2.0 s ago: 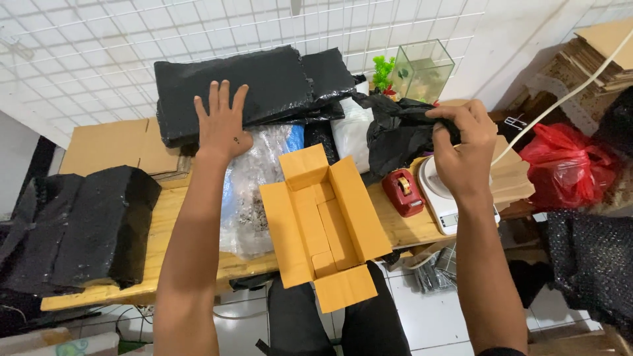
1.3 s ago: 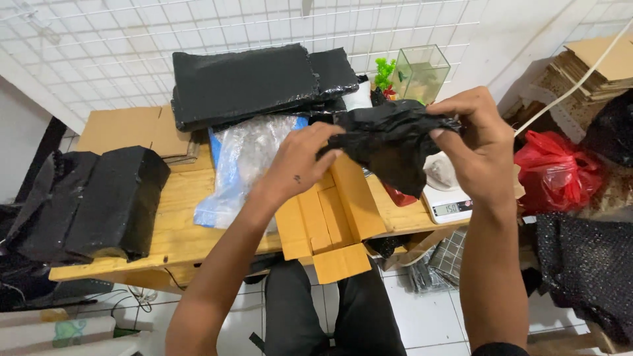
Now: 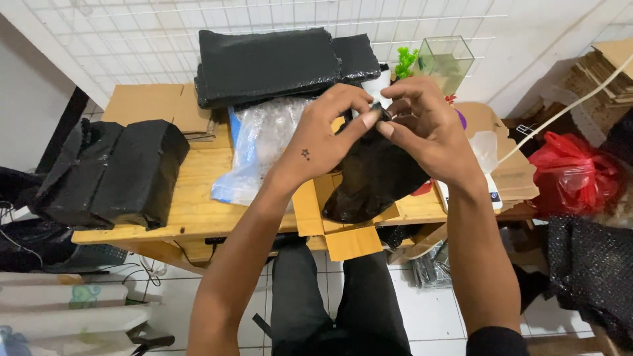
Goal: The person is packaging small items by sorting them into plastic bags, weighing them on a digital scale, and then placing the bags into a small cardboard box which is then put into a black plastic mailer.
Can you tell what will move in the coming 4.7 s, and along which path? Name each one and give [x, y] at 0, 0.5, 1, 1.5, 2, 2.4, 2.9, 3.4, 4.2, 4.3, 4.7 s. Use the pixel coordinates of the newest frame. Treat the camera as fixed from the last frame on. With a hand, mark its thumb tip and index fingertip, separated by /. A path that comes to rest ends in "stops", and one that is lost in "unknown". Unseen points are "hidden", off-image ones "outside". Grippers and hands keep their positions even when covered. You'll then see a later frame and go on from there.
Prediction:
black plastic carrier bag: [376, 170] [354, 135] [362, 186] [343, 207] [328, 205] [324, 204] [339, 205] [339, 204] [330, 220] [330, 217] [334, 208]
left hand: [375, 116]/[368, 121] [288, 76]/[292, 80] [292, 106]/[295, 79] [318, 156]/[346, 143] [291, 162]/[316, 140] [285, 159]/[291, 158] [276, 175]/[286, 164] [277, 173]/[279, 177] [261, 159]/[264, 172] [261, 157]/[264, 171] [270, 161]/[270, 172]
right hand: [380, 128]/[383, 89] [418, 104]/[416, 112] [370, 125]/[375, 118] [353, 172]/[352, 133] [377, 169]/[373, 160] [374, 188]/[372, 162] [403, 156]/[397, 145] [412, 140]/[407, 150] [412, 141]/[414, 162] [416, 136]/[416, 160] [458, 124]/[435, 155]

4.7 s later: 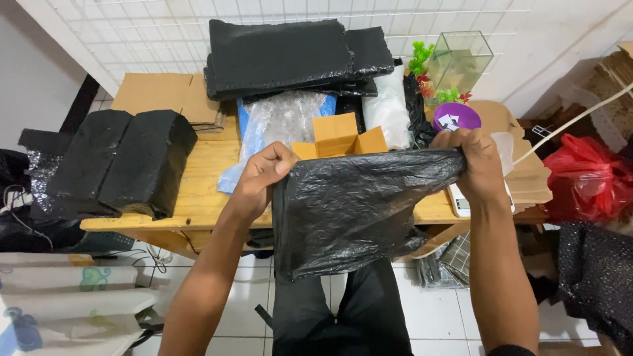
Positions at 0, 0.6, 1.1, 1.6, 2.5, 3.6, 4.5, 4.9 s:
black plastic carrier bag: [348, 208] [354, 201] [353, 187] [335, 180] [337, 169] [344, 169] [388, 180] [393, 182]
left hand: [285, 159]/[284, 169] [285, 157]/[285, 168] [300, 157]/[290, 175] [289, 136]/[289, 147] [276, 213]/[283, 197] [275, 203]/[277, 191] [345, 226]/[336, 204] [351, 213]/[336, 189]
right hand: [479, 127]/[454, 157] [487, 121]/[458, 158] [467, 122]/[455, 127] [397, 216]/[391, 193] [397, 188]/[396, 186] [408, 191]/[409, 177] [476, 187]/[469, 173] [460, 168]/[452, 170]

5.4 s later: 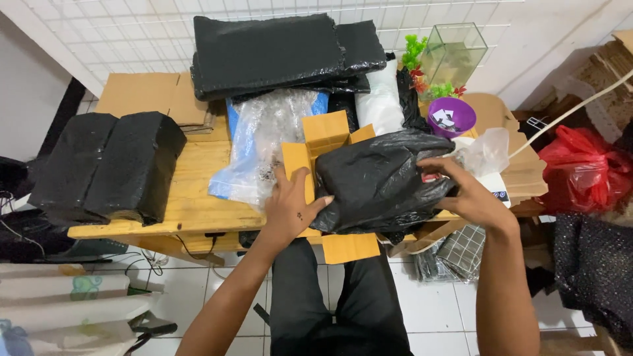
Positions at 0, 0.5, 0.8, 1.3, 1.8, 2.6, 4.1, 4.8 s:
black plastic carrier bag: [378, 181] [375, 170] [372, 168] [373, 162] [369, 161] [375, 152] stops
clear zip bag of small white pieces: [485, 154] [485, 154] [485, 154] [485, 154] [485, 154] [485, 154] [481, 144] [486, 142]
small open yellow cardboard box: [326, 183] [328, 181] [327, 177] [329, 178] [323, 166] stops
left hand: [328, 198]/[304, 171] [313, 184]/[301, 159] [325, 200]/[330, 174] [338, 210]/[338, 205] [342, 210]/[337, 193] [463, 148]/[470, 138] [463, 152]/[467, 143] [470, 133]/[460, 140]
right hand: [438, 204]/[419, 163] [417, 146]/[410, 129] [412, 136]/[400, 132] [417, 146]/[412, 142] [432, 197]/[420, 185] [519, 166]/[514, 165] [495, 153]/[491, 157] [503, 149]/[498, 153]

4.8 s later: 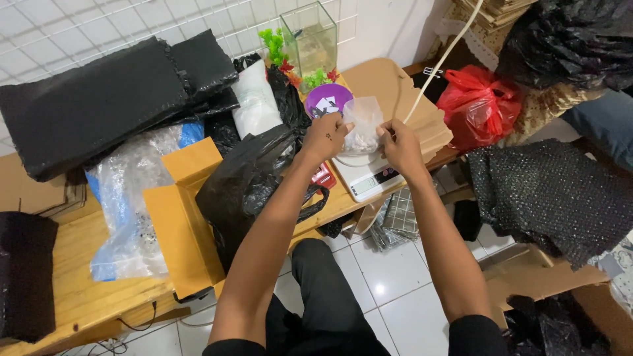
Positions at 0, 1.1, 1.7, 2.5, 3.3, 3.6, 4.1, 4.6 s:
left hand: [344, 125]/[337, 136] [350, 145]/[343, 133] [343, 135]/[344, 132] [344, 125]/[351, 107] [334, 95]/[341, 93] [332, 86]/[333, 91] [327, 87]/[325, 89] [333, 82]/[337, 90]
right hand: [381, 129]/[380, 133] [370, 141]/[370, 132] [371, 131]/[368, 120] [379, 124]/[370, 107] [392, 97]/[392, 91] [395, 87]/[395, 76] [379, 91]/[396, 89] [394, 83]/[396, 74]

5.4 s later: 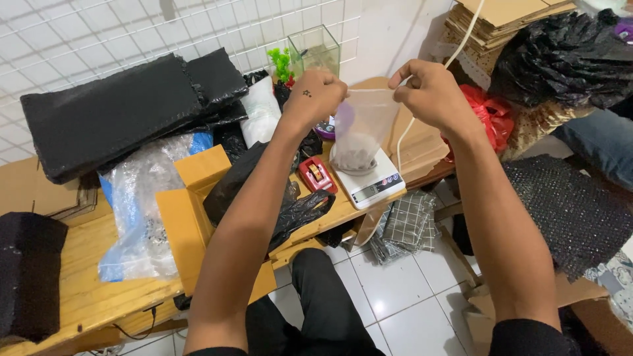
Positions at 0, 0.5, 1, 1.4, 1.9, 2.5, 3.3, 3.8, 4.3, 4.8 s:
clear zip bag of small white pieces: [362, 132] [363, 130] [364, 131] [367, 128] [366, 137] [259, 231] [188, 317] [167, 326] [167, 316] [173, 307]
left hand: [341, 91]/[344, 103] [347, 117]/[344, 106] [355, 106]/[352, 102] [356, 121]/[351, 134] [364, 172]/[361, 150] [252, 273]/[256, 307] [127, 354]/[158, 332] outside/[131, 321] [102, 343]/[142, 315] [108, 333]/[150, 307]
right hand: [401, 96]/[395, 89] [396, 93]/[391, 88] [378, 130]/[381, 110] [383, 109]/[386, 115] [378, 103]/[381, 114] [275, 172]/[284, 208] [237, 241]/[249, 280] [230, 296]/[226, 283] [218, 297]/[225, 298] [221, 291]/[221, 283]

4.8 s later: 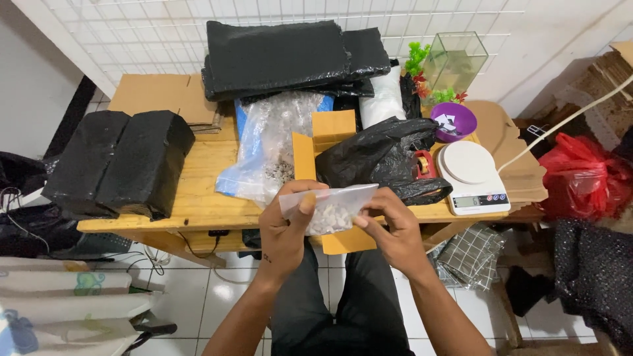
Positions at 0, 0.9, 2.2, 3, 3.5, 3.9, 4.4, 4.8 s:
clear zip bag of small white pieces: [331, 209] [334, 208] [333, 227] [337, 239] [337, 238] [333, 230] [334, 222] [332, 216]
left hand: [310, 200]/[327, 198] [315, 194]/[329, 195] [324, 213]/[323, 205] [329, 230]/[327, 215] [326, 231]/[325, 212] [318, 229]/[319, 204] [308, 278]/[325, 208] [322, 238]/[319, 204]
right hand: [357, 216]/[358, 210] [355, 209]/[358, 218] [356, 201]/[356, 188] [361, 220]/[360, 202] [370, 229]/[359, 221] [376, 266]/[353, 235] [368, 229]/[359, 234] [365, 229]/[368, 209]

